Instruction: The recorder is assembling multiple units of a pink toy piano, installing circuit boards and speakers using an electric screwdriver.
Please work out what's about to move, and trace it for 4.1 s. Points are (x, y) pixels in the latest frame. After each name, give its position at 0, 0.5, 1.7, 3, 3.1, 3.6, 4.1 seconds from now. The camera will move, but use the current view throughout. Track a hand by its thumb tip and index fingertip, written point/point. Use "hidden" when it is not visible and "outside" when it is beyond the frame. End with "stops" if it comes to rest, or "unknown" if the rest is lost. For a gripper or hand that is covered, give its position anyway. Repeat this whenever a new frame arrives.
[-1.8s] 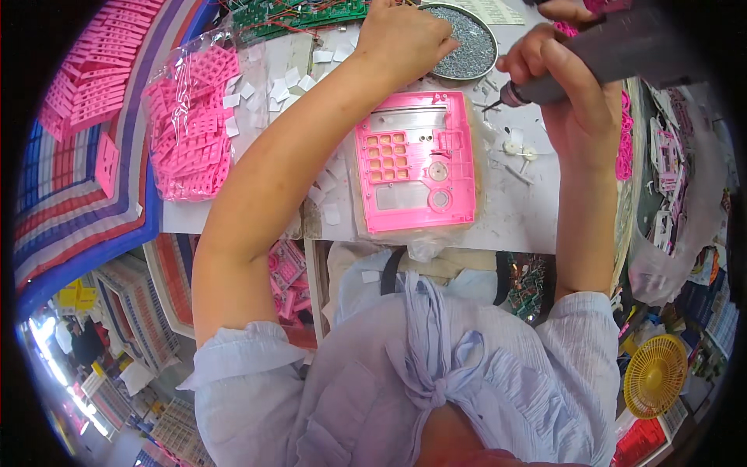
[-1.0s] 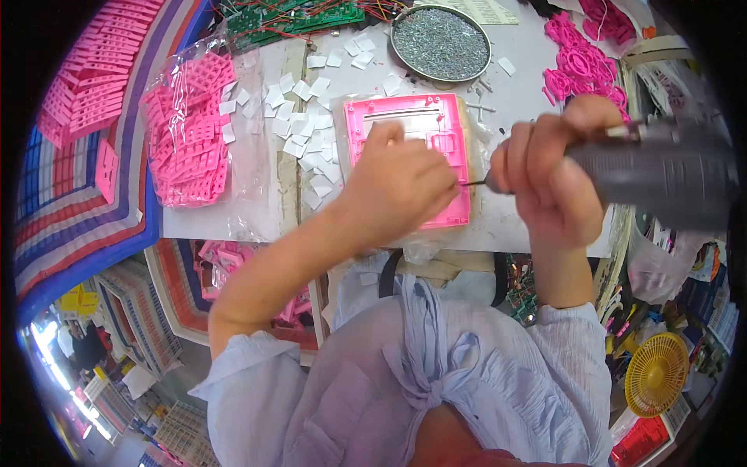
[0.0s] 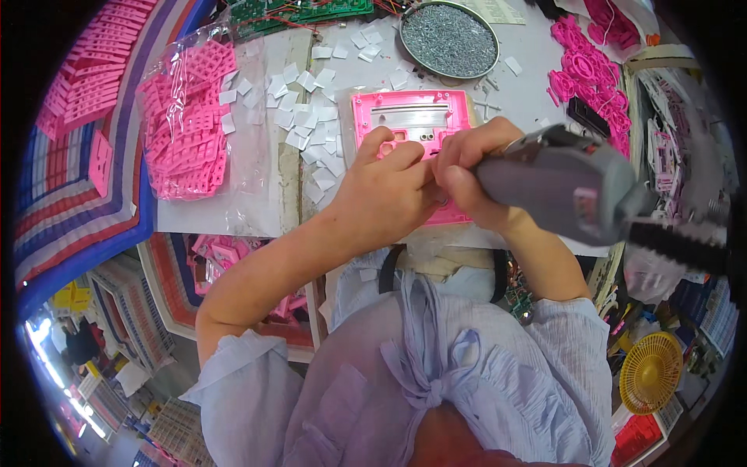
dark gray electric screwdriver: (560, 189) (648, 135) (656, 94) stops
pink button keypad: hidden hidden (345, 164) hidden hidden hidden (386, 158)
left hand: (433, 200)/(428, 190) (342, 138)/(346, 115) (321, 161)/(333, 128) (260, 3)/(245, 8) outside outside (213, 5)/outside
right hand: (440, 166)/(457, 152) (606, 130)/(594, 74) (400, 186)/(382, 167) (382, 243)/(373, 153) (385, 243)/(378, 151) (386, 237)/(368, 156) (392, 124)/(358, 83)

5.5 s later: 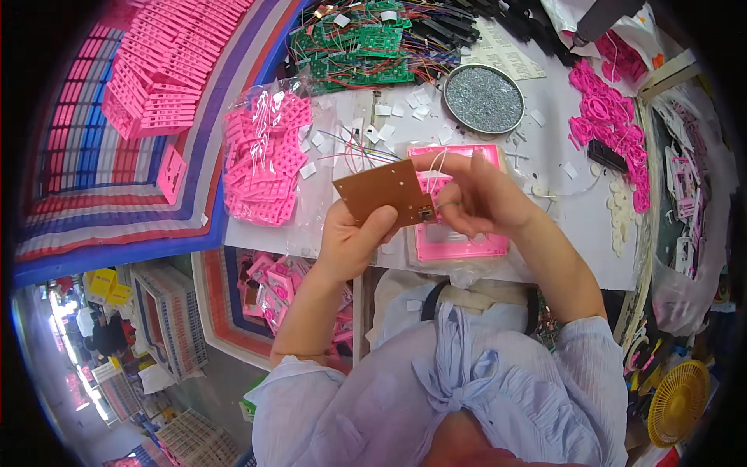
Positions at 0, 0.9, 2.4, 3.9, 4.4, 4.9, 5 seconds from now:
dark gray electric screwdriver: (607, 16) (607, 16) (607, 16) (611, 155) (559, 177) (523, 140) (521, 145)
brown-backed circuit board with wires: (384, 196) (455, 256) (436, 197) stops
left hand: (383, 210)/(398, 188) (447, 292)/(458, 270) (428, 247)/(436, 214) (471, 195)/(471, 190) (459, 222)/(458, 217) (442, 226)/(434, 224) (441, 227)/(435, 224)
right hand: (443, 161)/(408, 175) (471, 254)/(465, 239) (450, 234)/(445, 199) (569, 162)/(558, 128) (509, 209)/(510, 169) (454, 163)/(467, 150) (450, 167)/(463, 157)

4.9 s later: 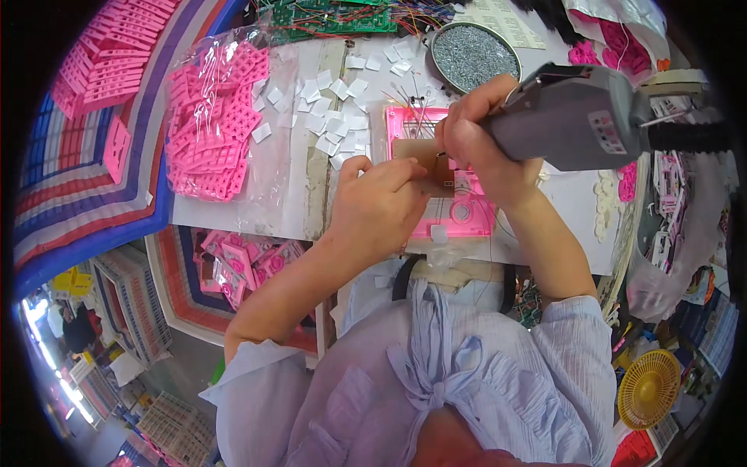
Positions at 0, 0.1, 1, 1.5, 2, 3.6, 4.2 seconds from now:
dark gray electric screwdriver: (560, 120) (555, 125) (637, 171) (566, 163) (530, 185) (567, 76) hidden
left hand: (420, 198)/(412, 197) (419, 200)/(412, 197) (463, 135)/(460, 126) (462, 53)/(455, 51) (413, 160)/(402, 158) (384, 243)/(387, 220) (413, 211)/(413, 201)
right hand: (452, 131)/(471, 117) (444, 134)/(463, 125) (561, 165)/(561, 124) (452, 179)/(465, 151) (405, 196)/(425, 180) (459, 96)/(462, 34) (453, 200)/(450, 180)

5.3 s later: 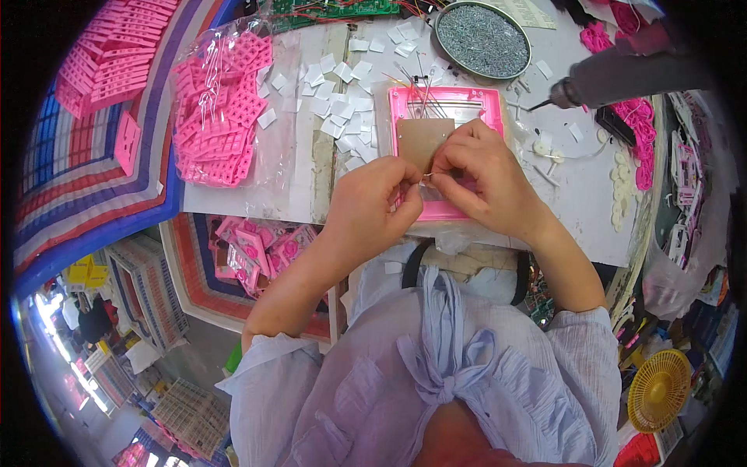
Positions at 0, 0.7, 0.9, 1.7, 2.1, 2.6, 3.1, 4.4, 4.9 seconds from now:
left hand: (412, 191)/(413, 179) (422, 192)/(422, 184) (425, 195)/(425, 187) (420, 186)/(422, 170) (378, 139)/(366, 121) (382, 207)/(377, 197) (398, 163)/(410, 187) (452, 225)/(461, 216) (451, 232)/(484, 220)
right hand: (442, 181)/(447, 174) (446, 199)/(443, 178) (448, 197)/(446, 181) (438, 208)/(437, 196) (443, 221)/(435, 206) (437, 220)/(426, 185) (448, 225)/(434, 199) (486, 223)/(489, 214) (499, 230)/(491, 211)

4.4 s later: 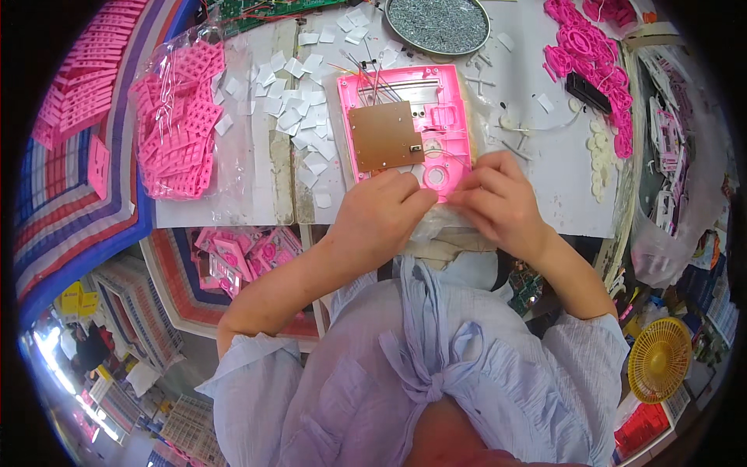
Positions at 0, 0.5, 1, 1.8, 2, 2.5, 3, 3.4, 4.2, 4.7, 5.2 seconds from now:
left hand: (420, 211)/(429, 201) (421, 218)/(453, 203) (412, 192)/(426, 172) (381, 90)/(378, 80) (386, 90)/(387, 79) (404, 114)/(403, 106) (407, 127)/(411, 113) (409, 113)/(409, 102) (407, 103)/(401, 96) (399, 99)/(392, 96) (392, 67)/(388, 59)
right hand: (457, 205)/(458, 196) (472, 211)/(460, 193) (393, 91)/(406, 82) (417, 112)/(392, 98) (419, 69)/(406, 57) (431, 129)/(436, 123) (430, 135)/(439, 134) (442, 134)/(445, 124) (427, 113)/(427, 103) (447, 136)/(432, 122) (439, 139)/(421, 112)

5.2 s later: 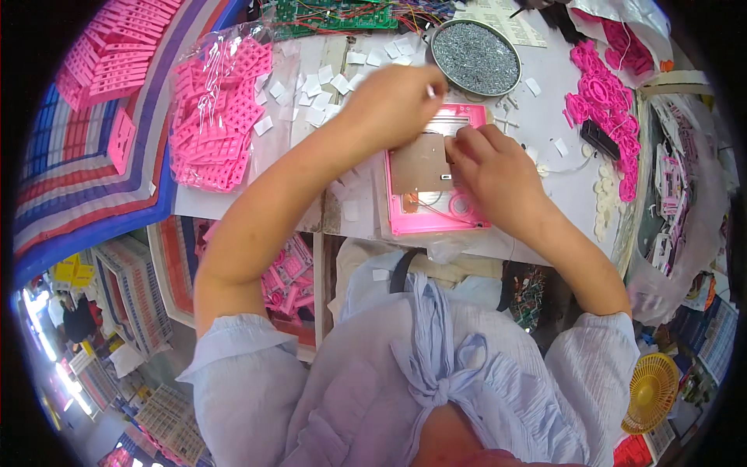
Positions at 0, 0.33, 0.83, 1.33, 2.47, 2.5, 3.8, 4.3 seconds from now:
black plastic part: hidden hidden hidden hidden (568, 28) (562, 34) (434, 214) (444, 181)
left hand: (432, 100)/(429, 91) (418, 104)/(408, 97) (425, 136)/(422, 125) (426, 148)/(432, 140) (416, 148)/(415, 143) (412, 148)/(410, 143) (404, 134)/(402, 127) (410, 144)/(409, 135)
right hand: (464, 171)/(452, 144) (469, 176)/(457, 158) (446, 129)/(449, 124) (455, 159)/(448, 128) (569, 39)/(584, 37) (565, 45)/(578, 41) (463, 232)/(457, 205) (468, 188)/(456, 148)

